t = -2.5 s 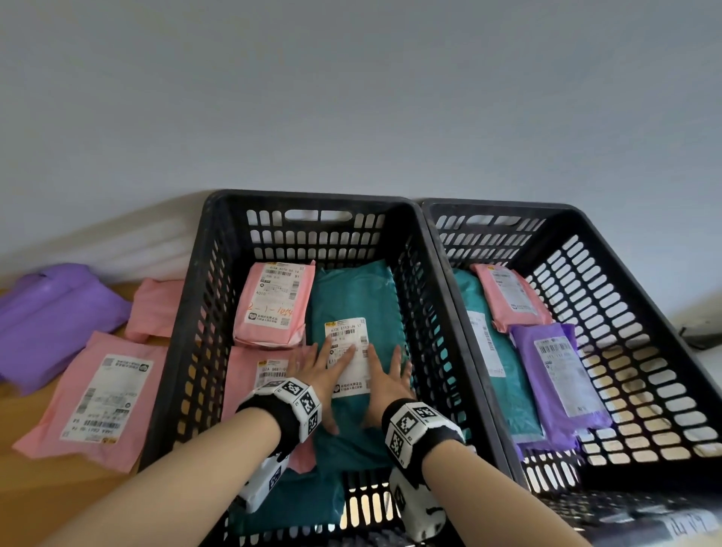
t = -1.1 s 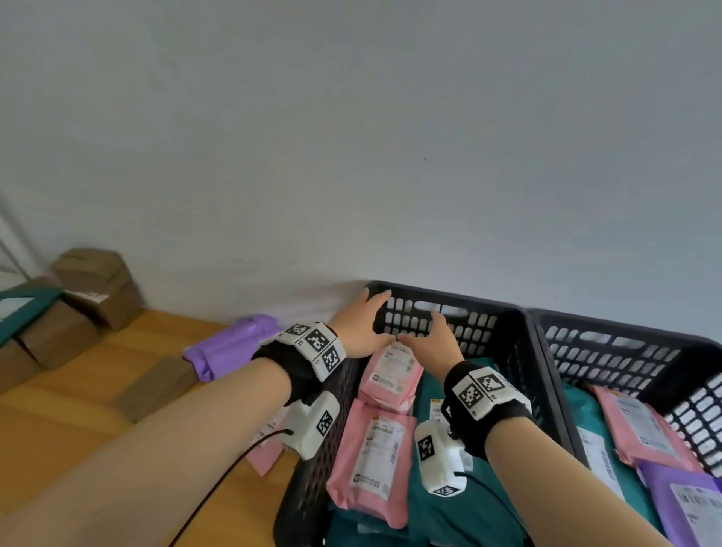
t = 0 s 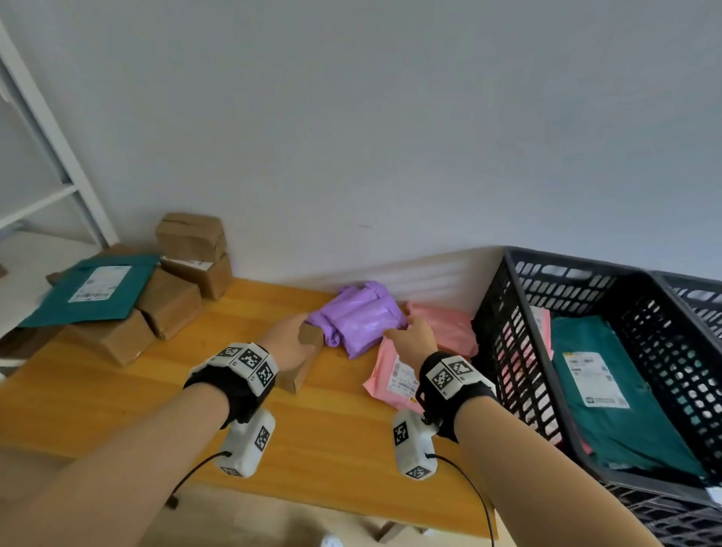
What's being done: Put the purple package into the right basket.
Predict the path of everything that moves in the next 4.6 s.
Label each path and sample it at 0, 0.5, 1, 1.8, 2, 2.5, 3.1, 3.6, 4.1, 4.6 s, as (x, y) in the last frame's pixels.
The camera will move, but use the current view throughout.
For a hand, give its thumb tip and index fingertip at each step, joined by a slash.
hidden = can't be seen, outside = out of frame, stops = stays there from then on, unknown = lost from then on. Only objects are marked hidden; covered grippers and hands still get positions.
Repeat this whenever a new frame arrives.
purple mailer package: (368, 319) (368, 319) (364, 311) (372, 311) (376, 309) (384, 301) (348, 314) (329, 307) (319, 276) (305, 212)
left hand: (313, 341)/(308, 316) (320, 327)/(318, 317) (325, 317)/(327, 309) (344, 307)/(344, 310) (351, 314)/(352, 314) (362, 318)/(362, 321) (336, 284)/(351, 265) (306, 290)/(314, 289) (292, 256)/(297, 261) (269, 224)/(271, 222)
right hand: (384, 331)/(398, 321) (361, 325)/(372, 321) (355, 330)/(351, 331) (359, 306)/(370, 317) (366, 303)/(360, 314) (372, 311)/(374, 312) (357, 319)/(354, 317) (360, 308)/(349, 291) (339, 291)/(332, 250) (318, 221)/(369, 180)

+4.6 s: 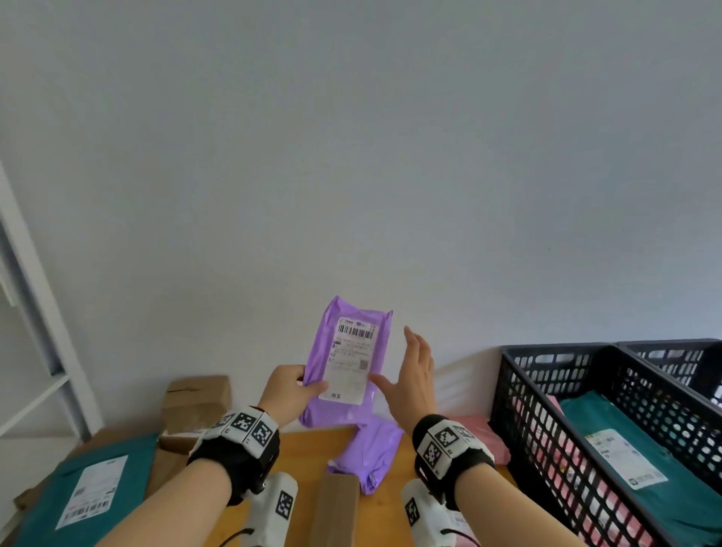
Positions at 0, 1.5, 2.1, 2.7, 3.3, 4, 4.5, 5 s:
purple mailer package: (347, 362) (310, 334) (479, 464) outside outside outside outside outside
left hand: (325, 383)/(326, 381) (287, 360)/(283, 348) (448, 488)/(449, 469) outside outside outside outside outside
right hand: (370, 371)/(406, 326) (334, 365)/(360, 321) (511, 521)/(553, 473) outside outside outside outside outside

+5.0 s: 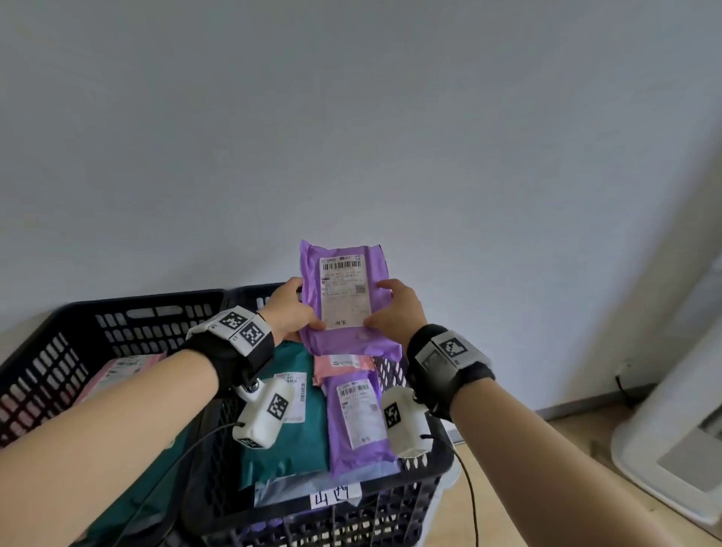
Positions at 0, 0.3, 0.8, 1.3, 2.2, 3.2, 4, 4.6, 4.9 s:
purple mailer package: (345, 298) (330, 305) (328, 326) (333, 343) (334, 349) (335, 351) stops
left hand: (325, 327)/(319, 289) (311, 329)/(307, 300) (311, 346)/(304, 326) (320, 368)/(313, 348) (333, 371)/(331, 351) (333, 377)/(332, 356) (331, 408)/(329, 379) (312, 366)/(305, 335) (256, 353)/(244, 322)
right hand: (372, 321)/(377, 284) (355, 326)/(357, 296) (350, 344)/(352, 319) (348, 361)/(353, 336) (339, 368)/(354, 348) (335, 377)/(356, 357) (343, 426)/(350, 379) (325, 363)/(348, 327) (282, 343)/(303, 307)

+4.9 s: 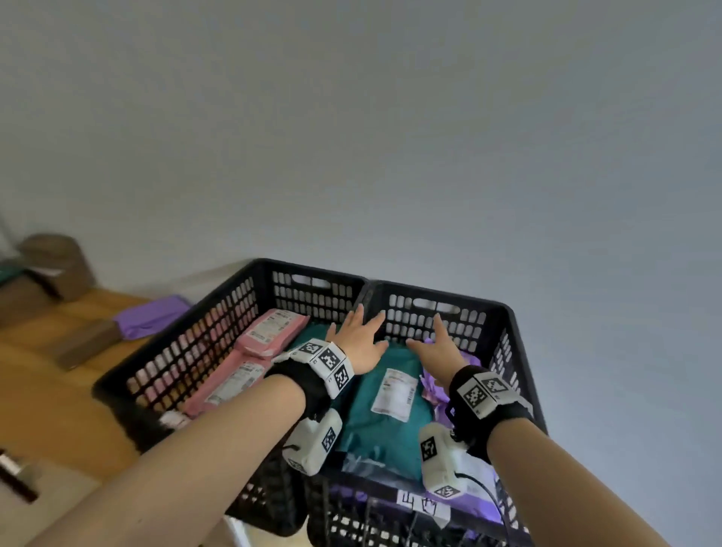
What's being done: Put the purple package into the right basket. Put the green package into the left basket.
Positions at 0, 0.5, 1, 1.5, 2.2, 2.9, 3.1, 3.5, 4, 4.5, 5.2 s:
small green mailer package: (8, 272) (8, 272) (8, 272) (8, 272) (8, 272) (8, 272) outside outside outside outside outside
left hand: (385, 339)/(382, 309) (196, 361)/(191, 326) outside outside outside outside outside outside outside outside outside
right hand: (408, 339)/(436, 314) (232, 340)/(260, 301) (13, 372)/(56, 339) outside outside outside outside outside/(1, 284) outside outside outside

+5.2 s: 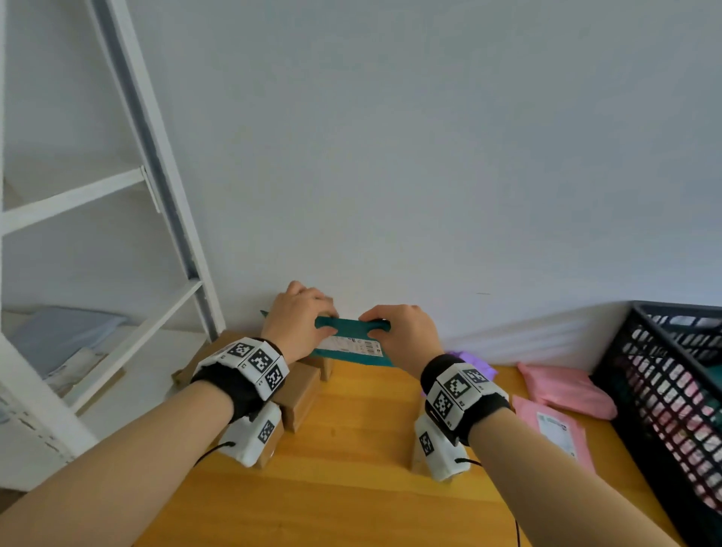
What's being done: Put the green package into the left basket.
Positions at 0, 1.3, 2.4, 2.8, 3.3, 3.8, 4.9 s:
small green mailer package: (352, 342) (360, 278) (362, 252) (382, 291) (473, 419) outside outside
left hand: (338, 321)/(339, 310) (319, 276)/(322, 266) (310, 261)/(311, 224) (330, 297)/(335, 262) (414, 403)/(431, 368) outside/(570, 519) outside
right hand: (377, 325)/(359, 319) (385, 297)/(397, 278) (393, 264)/(407, 236) (411, 306)/(426, 281) (507, 456)/(525, 430) outside outside

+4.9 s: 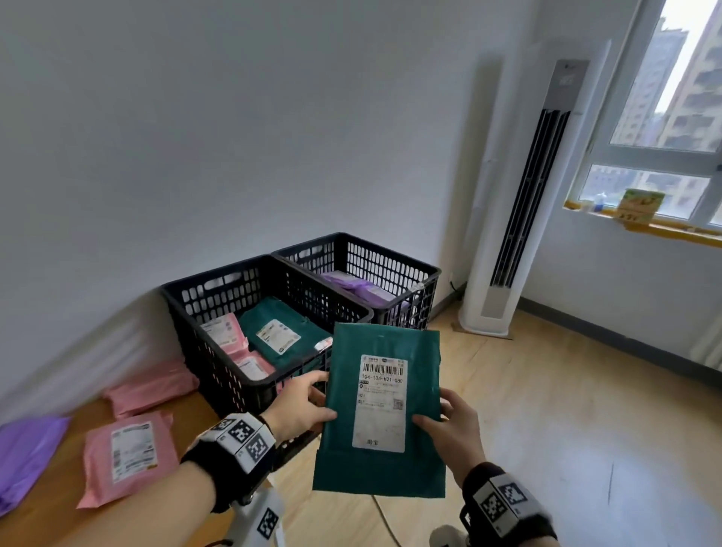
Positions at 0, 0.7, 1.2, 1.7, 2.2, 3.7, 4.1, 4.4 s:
small green mailer package: (381, 407) (334, 279) (296, 263) (270, 284) (269, 305) (269, 321) stops
left hand: (333, 415)/(337, 379) (301, 289)/(296, 272) (271, 274)/(266, 264) (250, 294)/(243, 288) (254, 314)/(243, 313) (276, 332)/(250, 323) stops
right hand: (415, 417)/(423, 393) (356, 277)/(362, 258) (312, 261)/(314, 243) (285, 278)/(292, 263) (279, 299)/(289, 280) (270, 335)/(266, 312) stops

